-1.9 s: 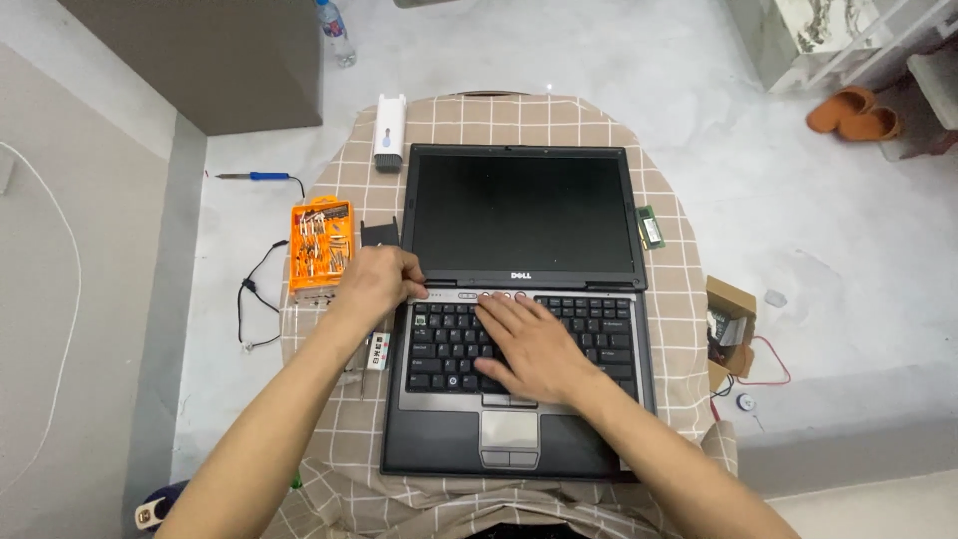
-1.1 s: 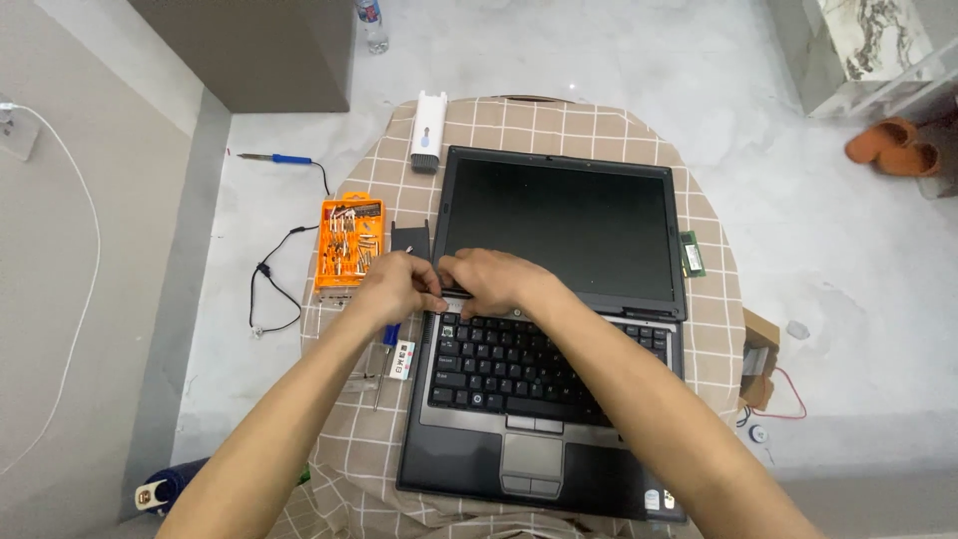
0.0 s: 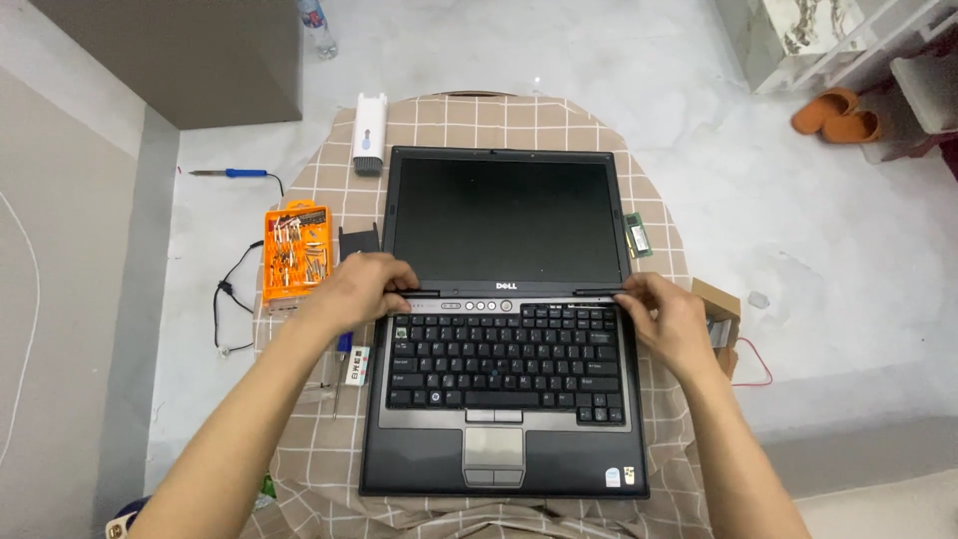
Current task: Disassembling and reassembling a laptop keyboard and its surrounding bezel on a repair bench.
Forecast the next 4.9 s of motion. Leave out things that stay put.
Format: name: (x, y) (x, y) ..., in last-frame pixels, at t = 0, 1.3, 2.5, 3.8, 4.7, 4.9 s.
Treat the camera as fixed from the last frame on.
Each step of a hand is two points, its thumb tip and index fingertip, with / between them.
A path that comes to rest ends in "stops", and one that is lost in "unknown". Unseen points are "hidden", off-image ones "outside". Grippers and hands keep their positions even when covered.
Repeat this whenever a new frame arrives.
left hand: (405, 307)/(406, 289) (397, 314)/(399, 295) (403, 305)/(402, 296) (448, 322)/(445, 306) (391, 313)/(388, 298) (390, 309)/(388, 298)
right hand: (620, 300)/(625, 289) (609, 303)/(611, 293) (615, 309)/(615, 301) (590, 316)/(598, 289) (425, 307)/(428, 298) (421, 302)/(424, 295)

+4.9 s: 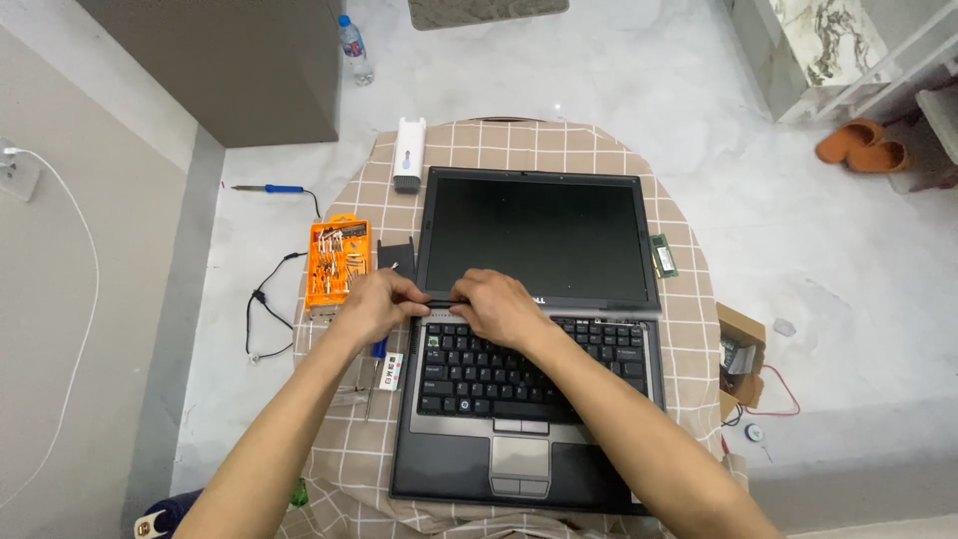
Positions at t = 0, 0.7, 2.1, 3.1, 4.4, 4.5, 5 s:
left hand: (424, 315)/(422, 304) (434, 325)/(428, 304) (439, 316)/(420, 269) (425, 312)/(417, 297) stops
right hand: (456, 308)/(458, 302) (455, 315)/(465, 307) (637, 327)/(636, 291) (640, 323)/(658, 308) (549, 339)/(549, 326) (560, 338)/(569, 319) (670, 287)/(701, 270)

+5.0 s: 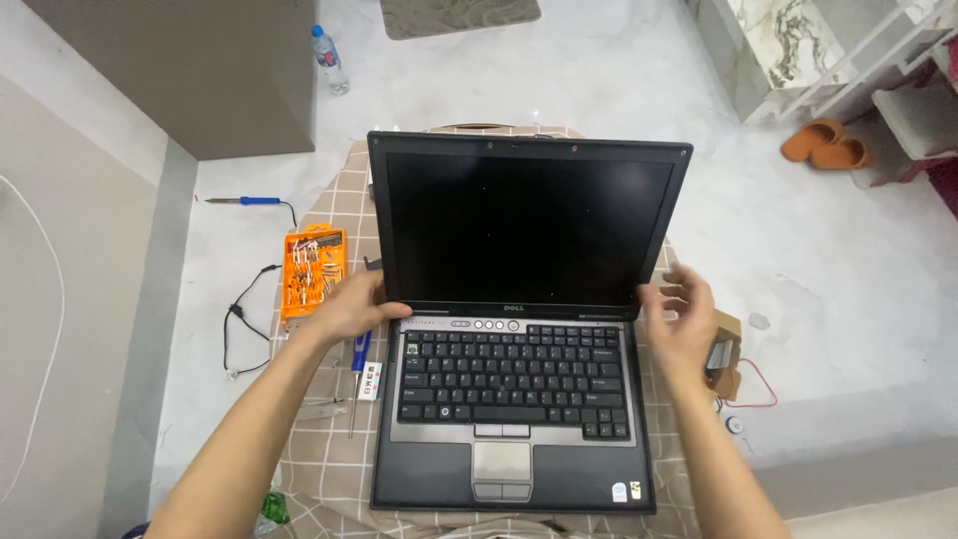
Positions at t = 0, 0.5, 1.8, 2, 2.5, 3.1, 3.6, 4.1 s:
left hand: (408, 315)/(398, 304) (413, 318)/(403, 306) (405, 320)/(406, 310) (407, 320)/(405, 312) (403, 332)/(405, 310) (414, 323)/(412, 309) (410, 324)/(421, 317) (419, 362)/(413, 327)
right hand: (645, 286)/(674, 269) (633, 297)/(631, 302) (590, 310)/(591, 301) (595, 302)/(594, 294) (584, 308)/(587, 300) (583, 326)/(592, 315) (458, 399)/(457, 340) (454, 385)/(461, 330)

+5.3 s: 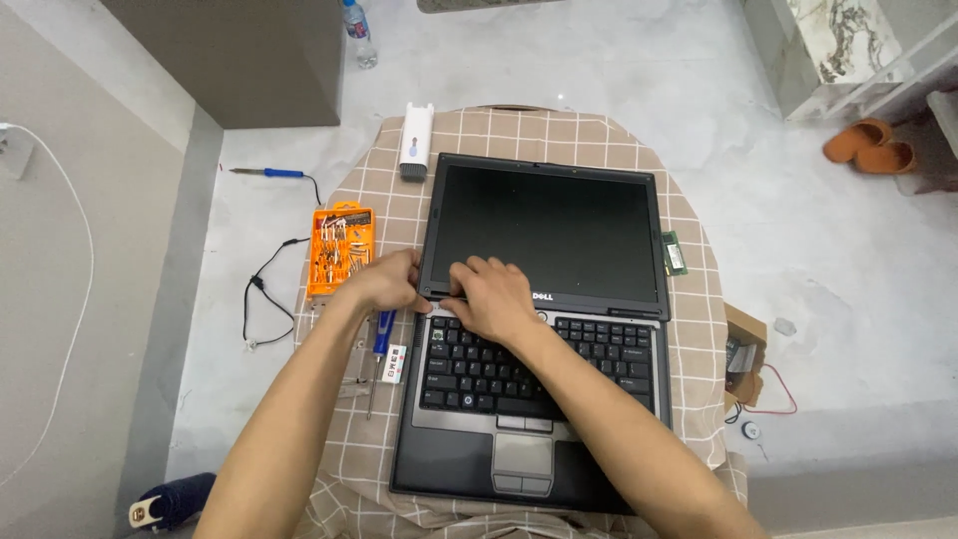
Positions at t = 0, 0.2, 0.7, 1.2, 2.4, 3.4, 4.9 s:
right hand: (451, 306)/(464, 294) (454, 309)/(461, 297) (456, 309)/(485, 298) (629, 328)/(653, 278) (648, 326)/(654, 284) (646, 329)/(653, 303) (638, 332)/(651, 299)

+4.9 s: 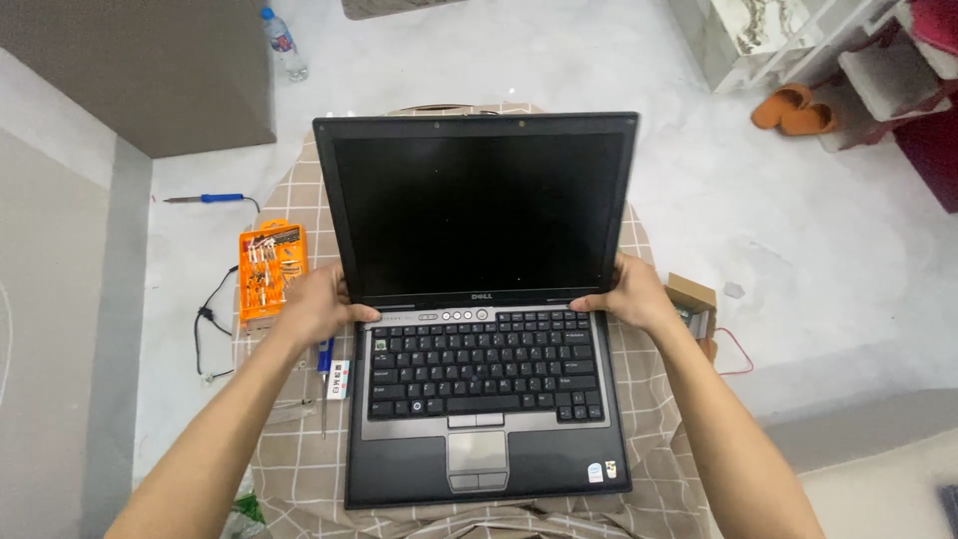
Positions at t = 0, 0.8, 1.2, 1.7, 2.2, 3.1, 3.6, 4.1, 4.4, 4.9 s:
left hand: (367, 325)/(359, 291) (373, 337)/(364, 310) (369, 336)/(367, 312) (371, 316)/(367, 302) (373, 291)/(366, 297) (368, 304)/(349, 274) (370, 333)/(368, 319) (371, 320)/(370, 309) (367, 324)/(369, 316) (375, 319)/(378, 310)
right hand: (581, 315)/(590, 282) (597, 316)/(591, 299) (602, 324)/(595, 298) (598, 311)/(611, 302) (594, 292)/(603, 295) (579, 313)/(587, 305) (545, 317)/(574, 282) (584, 294)/(594, 270) (589, 281)/(592, 275) (578, 302)/(592, 310)

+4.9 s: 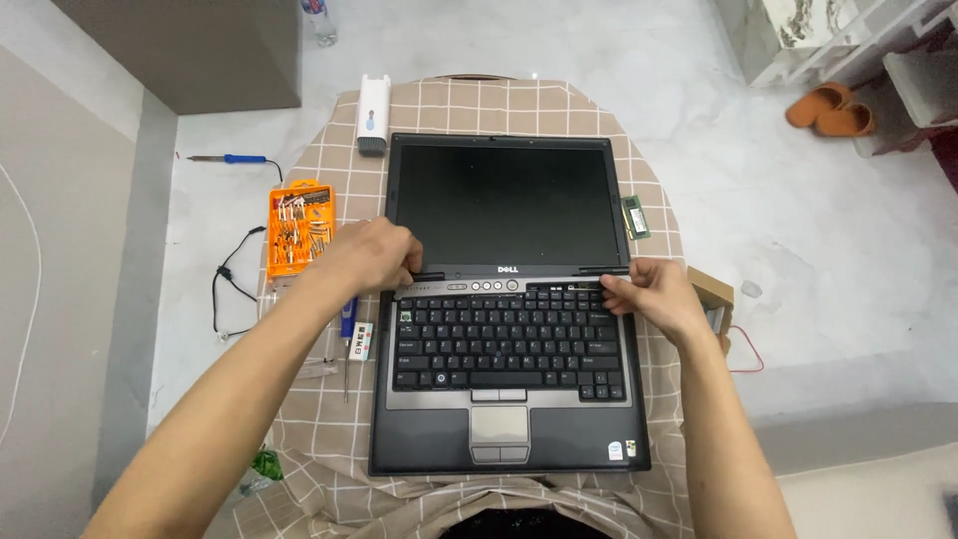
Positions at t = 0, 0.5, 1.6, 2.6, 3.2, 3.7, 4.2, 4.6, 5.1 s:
silver keyboard bezel strip with buttons: (512, 284) (512, 273) (508, 285) (505, 297) (504, 290) (507, 288) (507, 203) (515, 196) (515, 196)
left hand: (406, 282)/(409, 274) (411, 290)/(406, 272) (400, 289)/(399, 281) (398, 303)/(393, 285) (402, 293)/(397, 279) (400, 279)/(397, 270) (412, 201)/(411, 191) (472, 347)/(455, 289) (455, 287)/(449, 284)
right hand: (609, 281)/(623, 291) (506, 305)/(512, 286) (464, 300)/(459, 284) (414, 356)/(413, 306) (521, 302)/(523, 275) (587, 285)/(566, 263) (580, 227)/(570, 197) (537, 341)/(545, 282) (540, 274)/(547, 280)

